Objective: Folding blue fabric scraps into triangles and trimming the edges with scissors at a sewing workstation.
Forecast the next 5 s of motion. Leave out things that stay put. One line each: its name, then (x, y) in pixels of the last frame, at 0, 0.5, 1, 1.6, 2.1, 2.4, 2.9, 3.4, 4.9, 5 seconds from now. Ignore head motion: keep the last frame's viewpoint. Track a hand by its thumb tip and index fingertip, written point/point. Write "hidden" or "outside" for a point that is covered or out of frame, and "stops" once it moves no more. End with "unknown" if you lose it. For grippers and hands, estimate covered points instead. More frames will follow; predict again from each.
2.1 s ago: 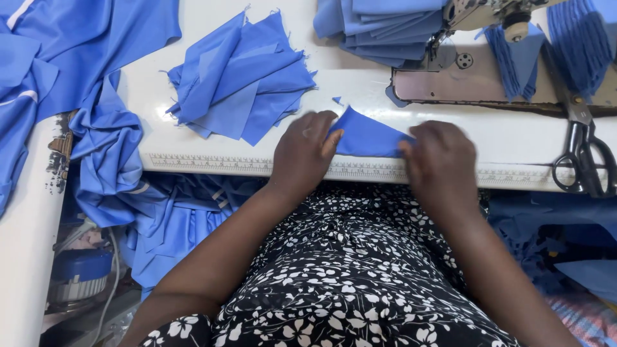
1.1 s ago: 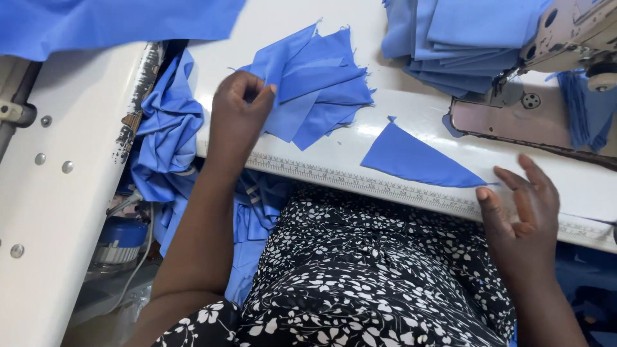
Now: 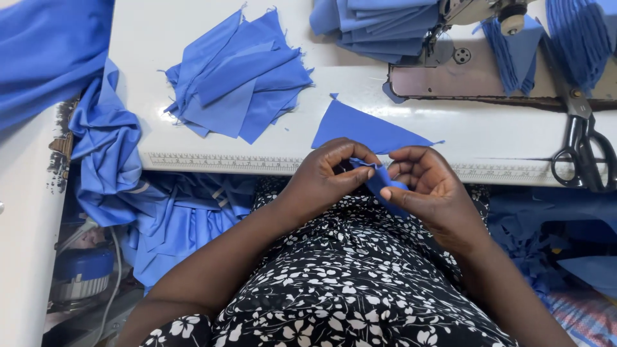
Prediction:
blue fabric triangle: (384, 183) (377, 167) (368, 126) (365, 127) (353, 129) (353, 129) (353, 129) hidden hidden hidden
blue fabric triangle: (241, 73) (241, 73) (241, 73) (241, 73) (241, 73) (241, 73) (361, 167) (378, 138) (362, 135) (362, 135)
blue fabric triangle: (224, 111) (224, 111) (224, 111) (224, 111) (224, 111) (224, 111) (224, 111) (224, 111) (229, 75) (215, 66)
left hand: (375, 171)/(375, 162) (352, 149)/(343, 150) (333, 119)/(322, 124) (378, 175)/(385, 129) (247, 89)/(233, 82) (212, 95)/(208, 104) (351, 196)/(365, 190) (338, 129)/(333, 118) (225, 97)/(226, 106) (204, 88)/(207, 92)
right hand: (382, 195)/(395, 157) (408, 173)/(407, 166) (412, 139)/(422, 124) (401, 144)/(420, 134) (454, 128)/(466, 124) (449, 130)/(461, 130) (379, 209)/(405, 130) (424, 154)/(422, 155) (426, 127)/(445, 129) (433, 123)/(447, 127)

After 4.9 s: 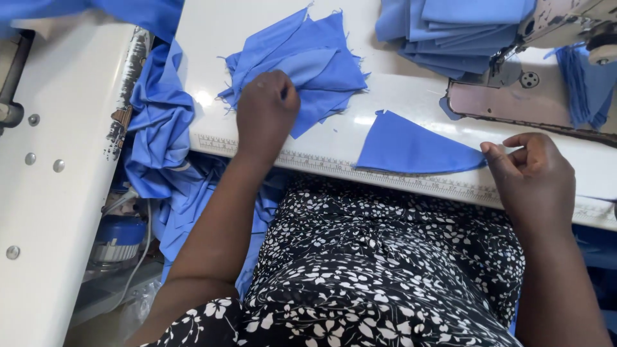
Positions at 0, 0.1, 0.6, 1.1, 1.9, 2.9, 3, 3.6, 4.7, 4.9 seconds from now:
blue fabric triangle: (301, 69) (294, 58) (414, 213) (429, 142) (421, 133) (421, 133) (421, 133) (421, 133) hidden hidden
blue fabric triangle: hidden hidden (287, 65) (287, 65) (271, 60) (430, 162) (438, 163) (449, 167) (446, 140) (428, 147)
left hand: (287, 90)/(286, 99) (272, 79)/(275, 83) (413, 213)/(419, 190) (390, 129)/(380, 123) (293, 76)/(282, 66) (407, 151)/(407, 151) (412, 153)/(413, 154) (433, 166)/(430, 164) (409, 133)/(408, 129) (405, 146)/(388, 127)
right hand: (485, 145)/(505, 150) (494, 143)/(508, 148) (428, 218)/(418, 215) (474, 151)/(483, 172) (507, 138)/(519, 143) (448, 172)/(442, 163) (459, 162)/(446, 158) (446, 173)/(462, 146) (492, 147)/(492, 157) (469, 151)/(474, 169)

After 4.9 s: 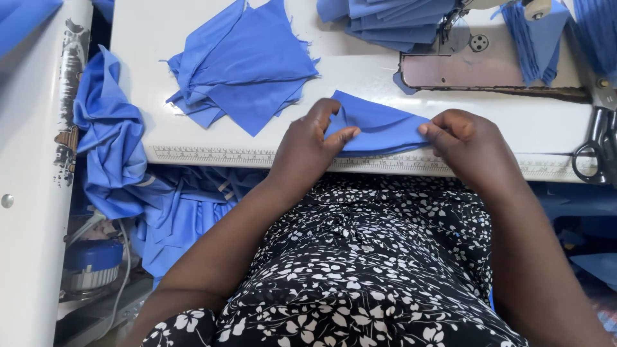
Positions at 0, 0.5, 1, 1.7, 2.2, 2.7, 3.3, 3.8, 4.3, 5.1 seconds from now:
black-handled scissors: (603, 101) (603, 101) (603, 101) (611, 117) (546, 218) (495, 186) (524, 218) (485, 177) (490, 182) (461, 157)
stack of blue fabric triangles: hidden hidden (380, 128) (379, 133) (369, 127) (369, 123) (368, 122) (369, 123) (372, 120) (376, 123)
left hand: (357, 131)/(338, 114) (351, 137)/(332, 108) (386, 154)/(383, 112) (384, 182)/(396, 130) (391, 191)/(408, 155) (391, 190)/(407, 156) (393, 183)/(405, 149) (395, 186)/(407, 151) (395, 183)/(401, 145) (379, 173)/(391, 145)
right hand: (423, 128)/(430, 146) (417, 131)/(428, 144) (409, 131)/(428, 146) (590, 161)/outside (527, 270)/(559, 275) (493, 255)/(543, 236) (532, 291)/(586, 286) (487, 241)/(541, 241) (499, 239)/(556, 248) (470, 214)/(514, 223)

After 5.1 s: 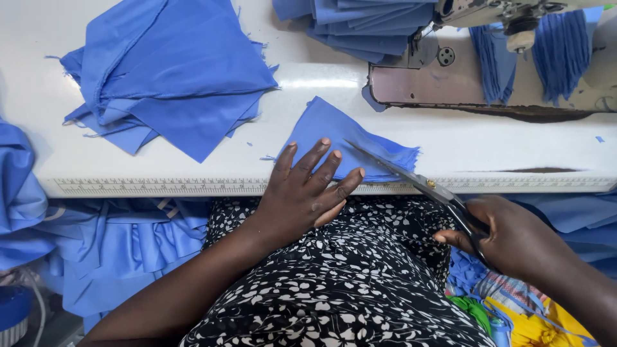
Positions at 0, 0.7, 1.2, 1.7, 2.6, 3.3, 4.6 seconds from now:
black-handled scissors: (435, 188) (407, 167) (404, 165) (388, 154) (443, 230) (439, 219) (451, 223)
stack of blue fabric triangles: (342, 143) (342, 142) (339, 140) (334, 140) (356, 148) (370, 144) (378, 151)
left hand: (346, 195)/(362, 171) (341, 199)/(359, 171) (341, 196)/(357, 170) (343, 196)/(354, 170) (346, 195)/(354, 183) (348, 181)/(369, 159) (371, 183)/(356, 153)
right hand: (435, 233)/(474, 241) (400, 220)/(435, 215) (404, 219)/(429, 213) (394, 203)/(438, 203) (442, 295)/(461, 302) (429, 275)/(444, 286) (438, 274)/(459, 291)

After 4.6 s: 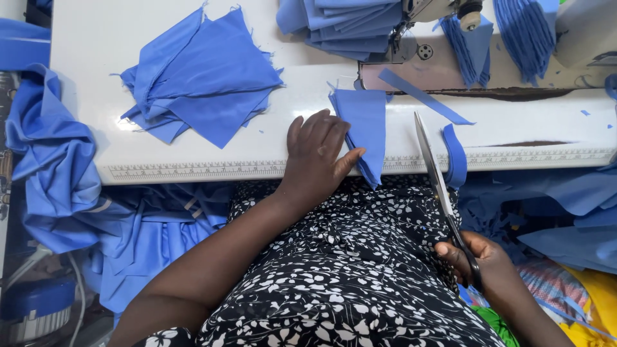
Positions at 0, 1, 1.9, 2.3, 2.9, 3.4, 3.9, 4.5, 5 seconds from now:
black-handled scissors: (442, 193) (422, 169) (392, 141) (394, 149) (518, 243) (479, 130) (476, 92) stops
stack of blue fabric triangles: (364, 125) (356, 126) (351, 122) (352, 120) (354, 144) (360, 160) (391, 145) (494, 51) (481, 42)
left hand: (361, 153)/(347, 130) (341, 181)/(358, 152) (340, 178)/(354, 154) (341, 177)/(354, 153) (352, 175)/(363, 157) (354, 122)/(347, 122) (399, 141)/(391, 124) (358, 120)/(356, 103) (361, 120)/(354, 110)
right hand: (438, 246)/(460, 261) (415, 227)/(447, 214) (387, 194)/(429, 187) (396, 190)/(410, 201) (479, 252)/(468, 269) (470, 165)/(506, 190) (431, 169)/(458, 126) (518, 36)/(514, 25) (503, 28)/(505, 22)

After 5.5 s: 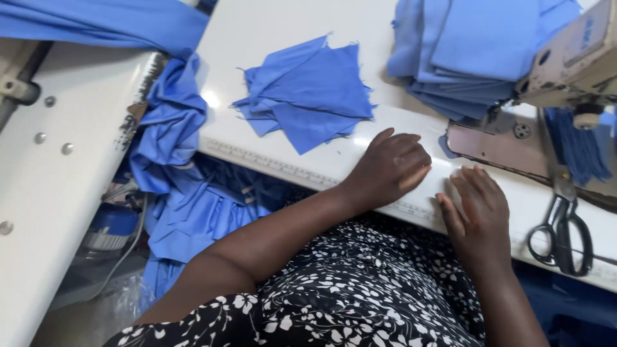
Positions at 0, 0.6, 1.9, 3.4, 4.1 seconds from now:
blue fabric triangle: (280, 66) (304, 53) (402, 176) hidden hidden
blue fabric triangle: (318, 85) (318, 85) (318, 85) (407, 173) (396, 171)
blue fabric triangle: (310, 130) (310, 130) (310, 130) (310, 130) (343, 118)
left hand: (427, 168)/(427, 165) (303, 69)/(291, 66) (384, 163)/(379, 146) (395, 155)/(382, 149) (333, 106)/(333, 108)
right hand: (440, 197)/(451, 177) (437, 202)/(445, 185) (441, 202)/(449, 202) (448, 207)/(448, 193) (464, 196)/(478, 193)

